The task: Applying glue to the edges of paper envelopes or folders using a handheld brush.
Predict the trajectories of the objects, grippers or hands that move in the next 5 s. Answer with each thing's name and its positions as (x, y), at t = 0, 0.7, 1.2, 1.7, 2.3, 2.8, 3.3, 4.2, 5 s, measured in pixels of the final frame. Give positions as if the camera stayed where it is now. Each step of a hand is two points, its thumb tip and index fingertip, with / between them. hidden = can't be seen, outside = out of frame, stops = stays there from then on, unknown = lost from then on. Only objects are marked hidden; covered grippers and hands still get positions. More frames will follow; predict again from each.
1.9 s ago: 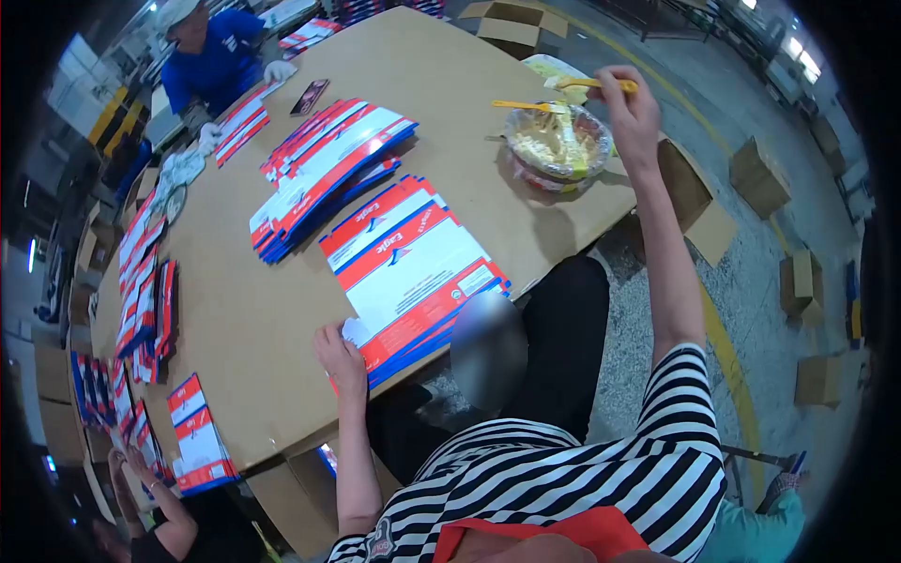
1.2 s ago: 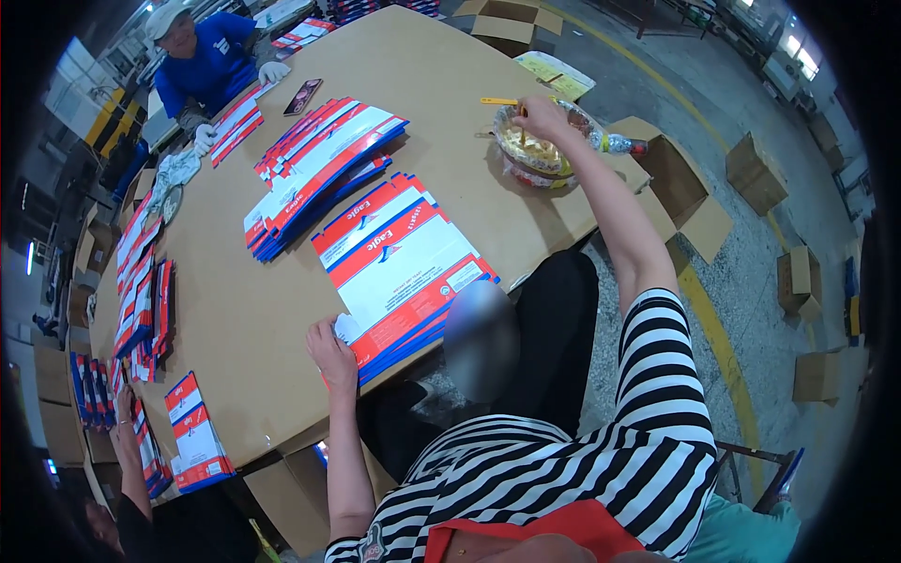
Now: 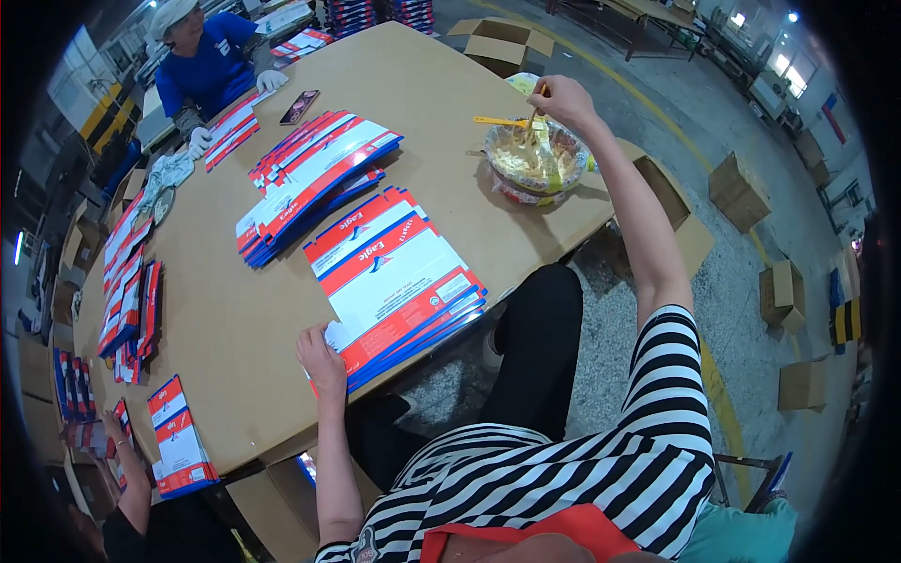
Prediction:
yellow-handled glue brush: (535, 113) (566, 126) (524, 104) (391, 258) (368, 304) (368, 311) (367, 314) (367, 327) (362, 322)
left hand: (322, 342)/(324, 325) (324, 343)/(324, 323) (323, 344)/(324, 324) (323, 348)/(323, 332) (321, 361)/(323, 356) (321, 363)/(325, 359) stops
right hand: (535, 97)/(536, 98) (567, 109)/(568, 108) (530, 88)/(529, 92) (409, 224)/(402, 241) (374, 277)/(374, 295) (369, 290)/(372, 307) (369, 294)/(374, 310) (364, 314)/(374, 319) (360, 304)/(370, 314)

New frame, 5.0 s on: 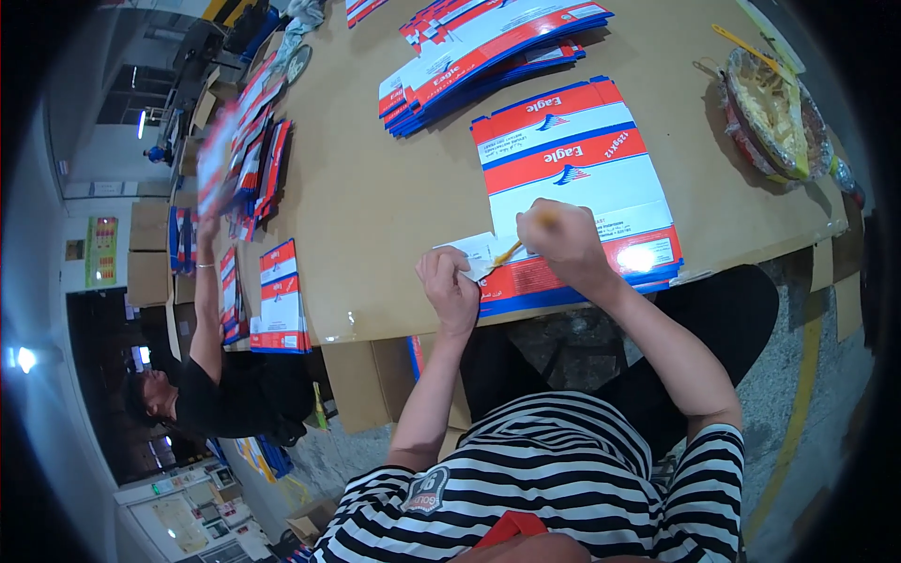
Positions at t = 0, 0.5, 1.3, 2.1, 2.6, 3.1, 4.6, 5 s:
yellow-handled glue brush: (518, 243) (522, 231) (539, 220) (631, 128) (621, 145) (644, 127) (597, 166) (607, 171)
red, white and blue Eagle carton blank: (493, 38) (493, 38) (493, 38) (499, 15) (497, 23) (490, 27) (559, 184) (564, 187)
left hand: (454, 269)/(462, 268) (454, 270)/(459, 267) (474, 240)/(475, 230) (475, 75)/(449, 50) (489, 94)/(442, 50) (453, 107)/(405, 47) (484, 242)/(479, 218) (476, 254)/(478, 227)
right hand: (522, 221)/(531, 234) (524, 202)/(528, 225) (553, 188)/(551, 204) (675, 109)/(665, 119) (663, 122)/(647, 138) (692, 113)/(677, 124) (631, 150)/(607, 162) (643, 151)/(620, 162)

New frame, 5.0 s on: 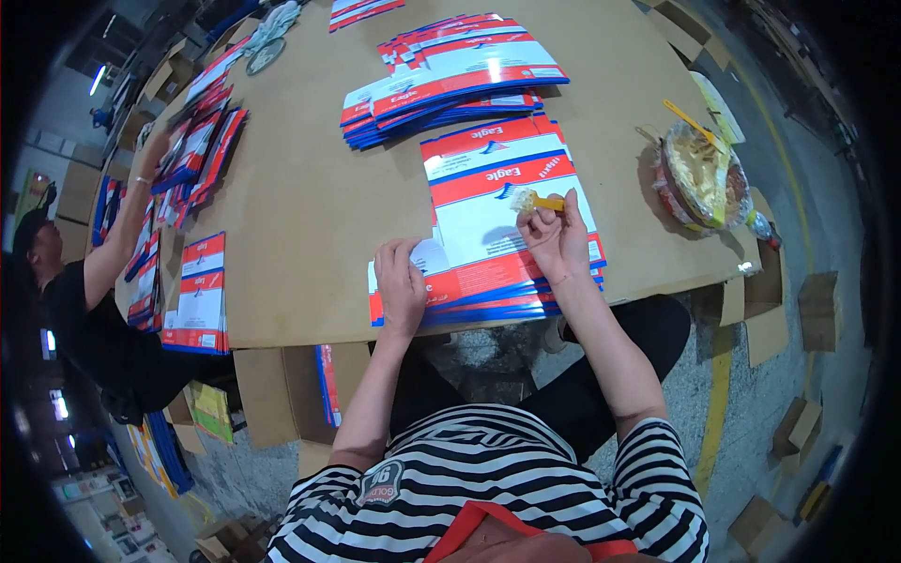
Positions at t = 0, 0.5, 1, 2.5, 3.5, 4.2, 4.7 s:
yellow-handled glue brush: (542, 203) (486, 262) (531, 211) (474, 251) (468, 268) (473, 250) (473, 254)
left hand: (408, 266)/(414, 240) (421, 222)/(447, 195) (395, 253)/(391, 225) (391, 284)/(399, 282) (393, 284)/(401, 284) (388, 287)/(396, 291) (387, 286)/(395, 290)
right hand: (576, 189)/(555, 197) (540, 245)/(503, 246) (587, 210)/(550, 213) (487, 233)/(484, 249) (478, 255)/(484, 266) (484, 229)/(484, 249) (484, 228)/(485, 250)

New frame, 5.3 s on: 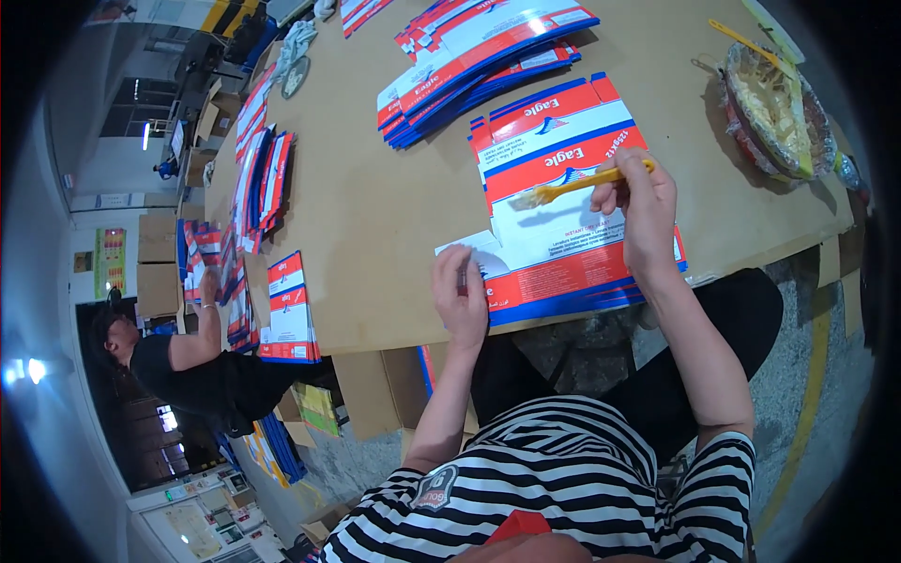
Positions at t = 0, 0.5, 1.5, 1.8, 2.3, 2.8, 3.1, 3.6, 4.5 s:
yellow-handled glue brush: (580, 183) (593, 156) (618, 127) (629, 130) (669, 160) (592, 212) (599, 199) (590, 198) (551, 247)
red, white and blue Eagle carton blank: (486, 42) (486, 42) (485, 23) (479, 28) (564, 190) (568, 219) (569, 214) (575, 210) (578, 202)
left hand: (466, 267)/(466, 255) (482, 260)/(478, 235) (460, 100)/(423, 64) (459, 97)/(423, 53) (477, 285)/(442, 198) (494, 318)/(460, 239) (516, 280)/(474, 238) (472, 270)/(480, 239) (472, 288)/(468, 290)
right hand: (621, 152)/(603, 173) (646, 128)/(625, 142) (677, 116)/(654, 120) (683, 117)/(662, 121) (742, 137)/(712, 148) (651, 176)/(630, 193) (645, 170)/(629, 185) (640, 173)/(621, 185) (567, 223)/(561, 242)

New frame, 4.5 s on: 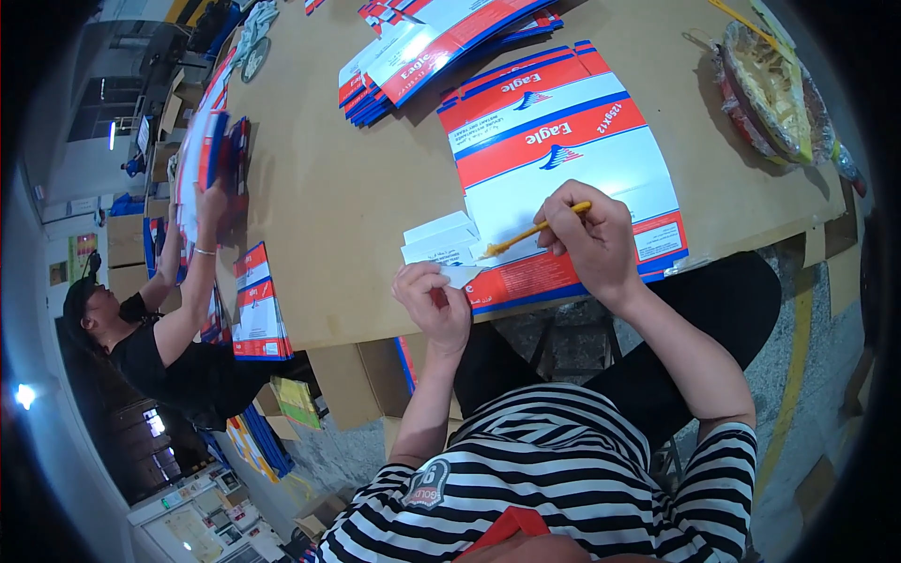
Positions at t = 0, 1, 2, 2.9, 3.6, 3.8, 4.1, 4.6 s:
yellow-handled glue brush: (532, 231) (516, 257) (523, 229) (531, 219) (621, 119) (625, 106) (626, 105) (550, 190)
red, white and blue Eagle carton blank: (443, 31) (443, 31) (443, 31) (443, 31) (443, 31) outside (478, 2) (555, 195)
left hand: (446, 274)/(441, 277) (449, 285)/(449, 288) (445, 290)/(447, 291) (443, 289)/(444, 293) (433, 92)/(385, 54) (451, 74)/(405, 30) (425, 87)/(374, 20) (480, 313)/(443, 222)
right hand: (550, 204)/(543, 224) (526, 245)/(537, 255) (537, 198)/(538, 224) (544, 183)/(544, 211) (683, 103)/(658, 112) (692, 93)/(667, 98) (696, 96)/(670, 102) (617, 145)/(595, 164)

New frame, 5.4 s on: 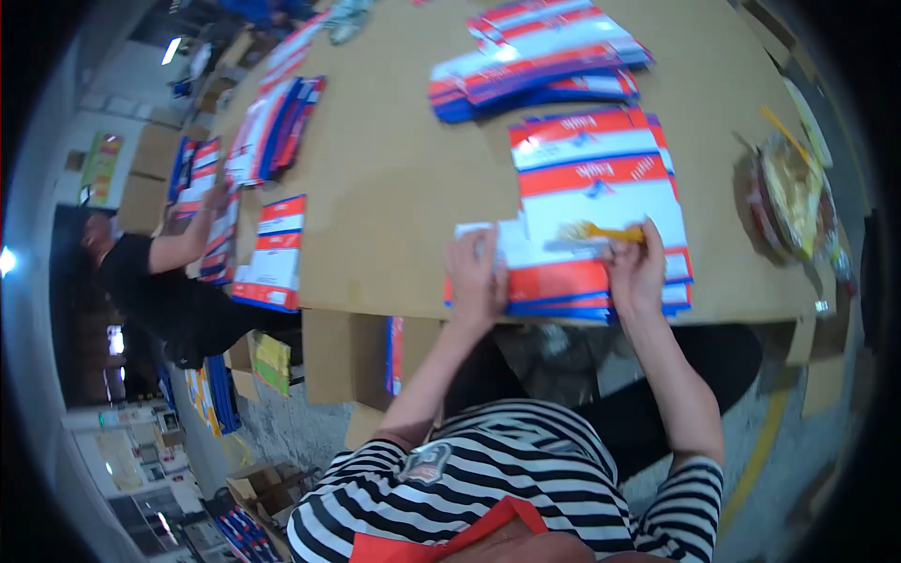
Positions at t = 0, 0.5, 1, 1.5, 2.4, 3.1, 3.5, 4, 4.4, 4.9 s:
yellow-handled glue brush: (602, 232) (590, 240) (569, 251) (561, 267) (563, 258) (566, 243) (565, 247) (565, 250) (555, 264) (587, 238)
left hand: (500, 265)/(492, 230) (484, 274)/(480, 265) (485, 277)/(479, 274) (484, 284)/(482, 279) (481, 283)/(480, 280) (482, 280)/(479, 281) (479, 281)/(479, 280) (483, 279)/(477, 281) (481, 279)/(478, 280) (471, 277)/(473, 275)
right hand: (648, 220)/(634, 225) (626, 218)/(607, 236) (588, 235)/(583, 249) (577, 248)/(576, 264) (572, 241)/(575, 257) (583, 219)/(580, 245) (581, 220)/(581, 248) (576, 232)/(576, 251) (567, 250)/(570, 262) (612, 215)/(602, 235)

